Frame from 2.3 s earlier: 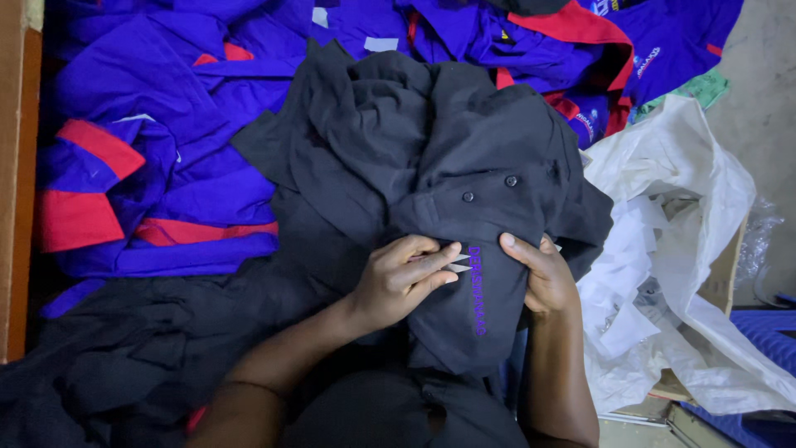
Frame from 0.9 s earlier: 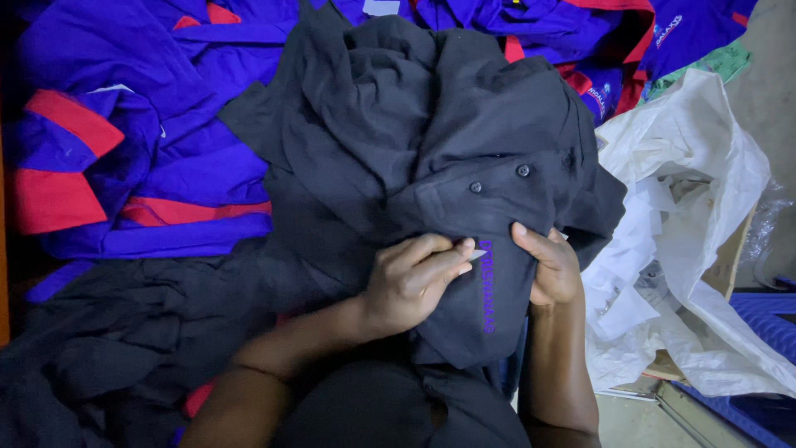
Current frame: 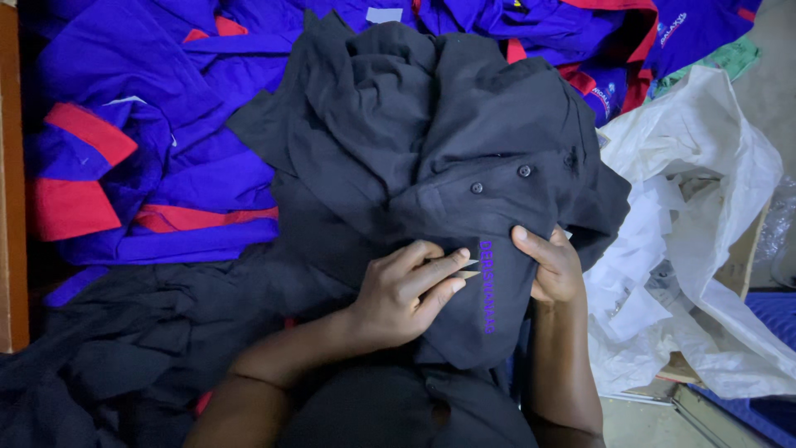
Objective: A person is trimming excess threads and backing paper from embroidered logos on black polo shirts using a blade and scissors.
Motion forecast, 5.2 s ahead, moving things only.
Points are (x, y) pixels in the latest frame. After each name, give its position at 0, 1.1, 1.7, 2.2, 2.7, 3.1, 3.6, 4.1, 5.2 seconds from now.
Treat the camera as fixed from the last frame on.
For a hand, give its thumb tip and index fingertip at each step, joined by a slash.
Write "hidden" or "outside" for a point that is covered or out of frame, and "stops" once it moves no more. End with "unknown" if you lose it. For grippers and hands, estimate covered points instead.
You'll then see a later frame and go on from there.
left hand: (463, 287)/(469, 263) (462, 289)/(469, 264) (464, 287)/(471, 264) (464, 286)/(473, 262) (466, 276)/(474, 265) (462, 273)/(473, 259) (481, 277)/(489, 241) (443, 300)/(468, 283) (452, 290)/(460, 258)
right hand: (519, 237)/(511, 224) (519, 241)/(509, 223) (519, 241)/(509, 224) (520, 240)/(509, 220) (521, 237)/(511, 223) (520, 236)/(508, 222) (475, 278)/(481, 250) (507, 257)/(503, 239) (490, 269)/(497, 252)

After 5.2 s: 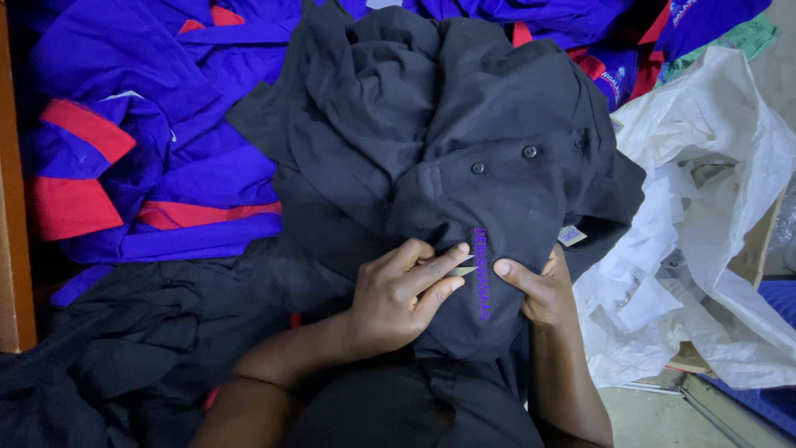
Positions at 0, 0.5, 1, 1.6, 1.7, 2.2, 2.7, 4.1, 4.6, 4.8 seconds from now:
left hand: (461, 287)/(469, 254) (461, 285)/(468, 252) (462, 278)/(472, 255) (461, 278)/(470, 254) (462, 287)/(469, 259) (464, 288)/(468, 259) (467, 288)/(473, 256) (465, 297)/(471, 270) stops

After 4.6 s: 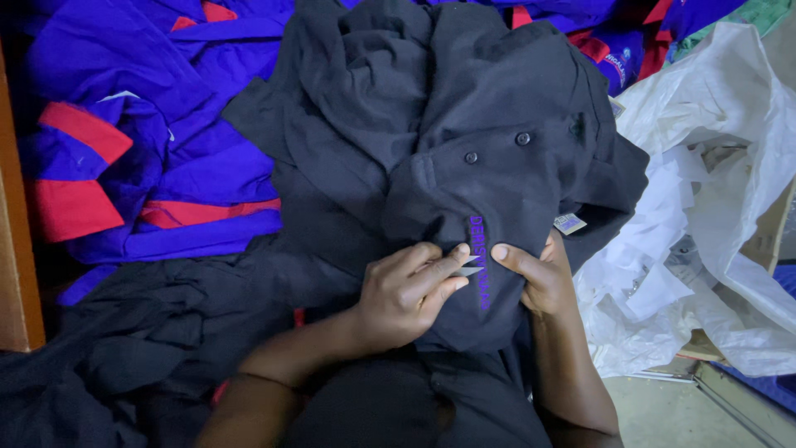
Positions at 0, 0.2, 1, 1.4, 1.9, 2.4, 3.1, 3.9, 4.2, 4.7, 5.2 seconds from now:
small thread snips: (463, 268) (457, 268) (457, 261) (463, 259) (458, 281) (458, 279) (464, 277) (459, 292) (460, 289) (463, 290) (468, 285)
left hand: (463, 284)/(467, 260) (457, 285)/(464, 260) (457, 275)/(461, 262) (459, 273)/(467, 258) (460, 299)/(466, 271) (461, 298)/(468, 272) (464, 290)/(468, 274) (463, 309)/(470, 285) (460, 308)/(469, 282) (467, 309)/(473, 284) (466, 300)/(475, 286)

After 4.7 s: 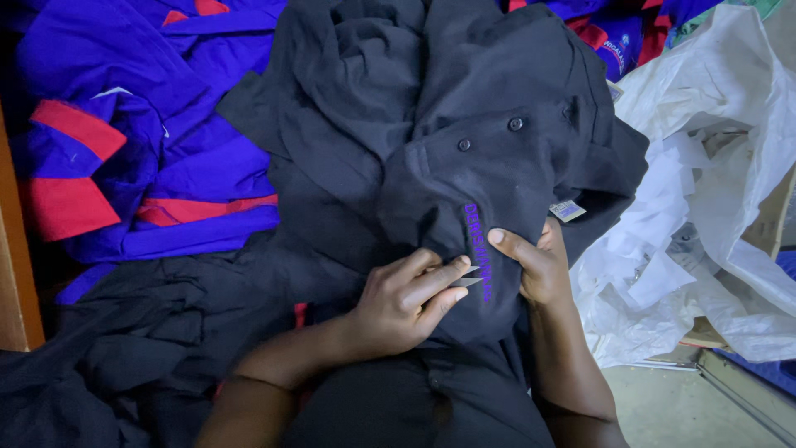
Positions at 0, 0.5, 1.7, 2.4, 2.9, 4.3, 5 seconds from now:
small thread snips: (460, 277) (465, 273) (433, 297) (451, 315) (452, 316) (447, 318) (444, 316)
black polo shirt with purple lettering: (465, 161) (462, 162) (462, 173) stops
left hand: (464, 297)/(470, 272) (463, 288)/(472, 274) (448, 321)/(447, 265) (452, 339)/(454, 307) (453, 340)/(454, 306) (454, 339)/(449, 305) (446, 336)/(446, 304)
right hand: (490, 234)/(495, 231) (485, 234)/(490, 233) (502, 259)/(498, 260) (509, 266)/(499, 250) (507, 263)/(498, 242) (503, 270)/(488, 249) (503, 272)/(488, 248)

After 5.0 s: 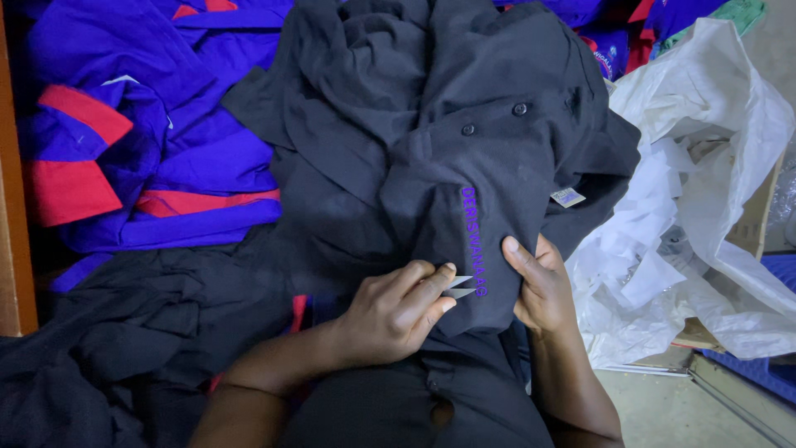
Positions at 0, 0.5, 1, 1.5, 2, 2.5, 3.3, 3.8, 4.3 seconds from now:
small thread snips: (451, 287) (455, 287) (464, 284) (445, 304) (453, 255) (459, 212) (349, 24) (344, 40) (338, 62)
black polo shirt with purple lettering: (469, 151) (469, 152) (468, 153) (463, 170) (446, 208) (433, 171) stops
left hand: (453, 308)/(454, 276) (456, 306)/(460, 280) (463, 299)/(467, 280) (448, 335)/(468, 297) (517, 192)/(544, 176) (486, 233)/(507, 237) (387, 28)/outside outside (380, 64)/(412, 24)
right hand: (507, 249)/(492, 229) (506, 243)/(495, 239) (501, 245)/(491, 243) (485, 270)/(475, 266) (458, 338)/(458, 315) outside (461, 92)/(456, 89) (530, 10)/(524, 4) outside

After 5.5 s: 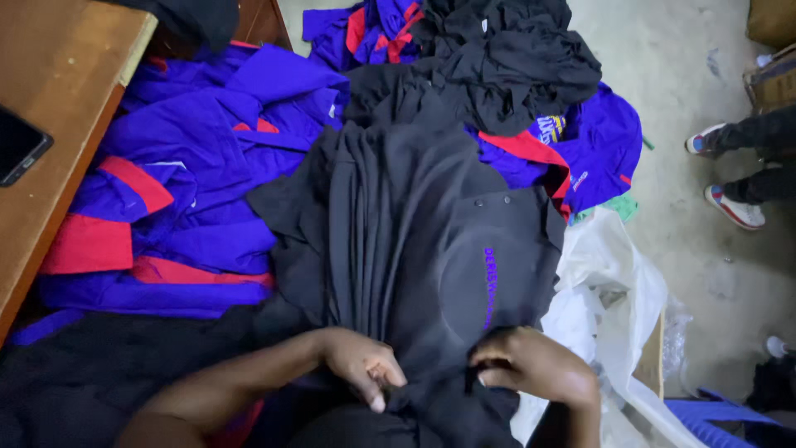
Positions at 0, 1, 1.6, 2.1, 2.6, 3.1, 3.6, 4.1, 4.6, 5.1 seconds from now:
small thread snips: hidden hidden (464, 341) (459, 266) (461, 275) (461, 273) (463, 275) (464, 276) (459, 282) (459, 283)
black polo shirt with purple lettering: (429, 249) (431, 256) (430, 254) (439, 246) (444, 243) stops
left hand: (377, 420)/(373, 406) (468, 317)/(480, 322) (475, 345)/(482, 320) (466, 281)/(472, 251) (462, 289)/(468, 268) (463, 291)/(468, 268) (463, 288)/(470, 272) (463, 290)/(470, 270) (461, 297)/(468, 277) (460, 297)/(467, 279)
right hand: (481, 394)/(482, 383) (527, 305)/(510, 296) (506, 285)/(502, 274) (479, 283)/(490, 260) stops

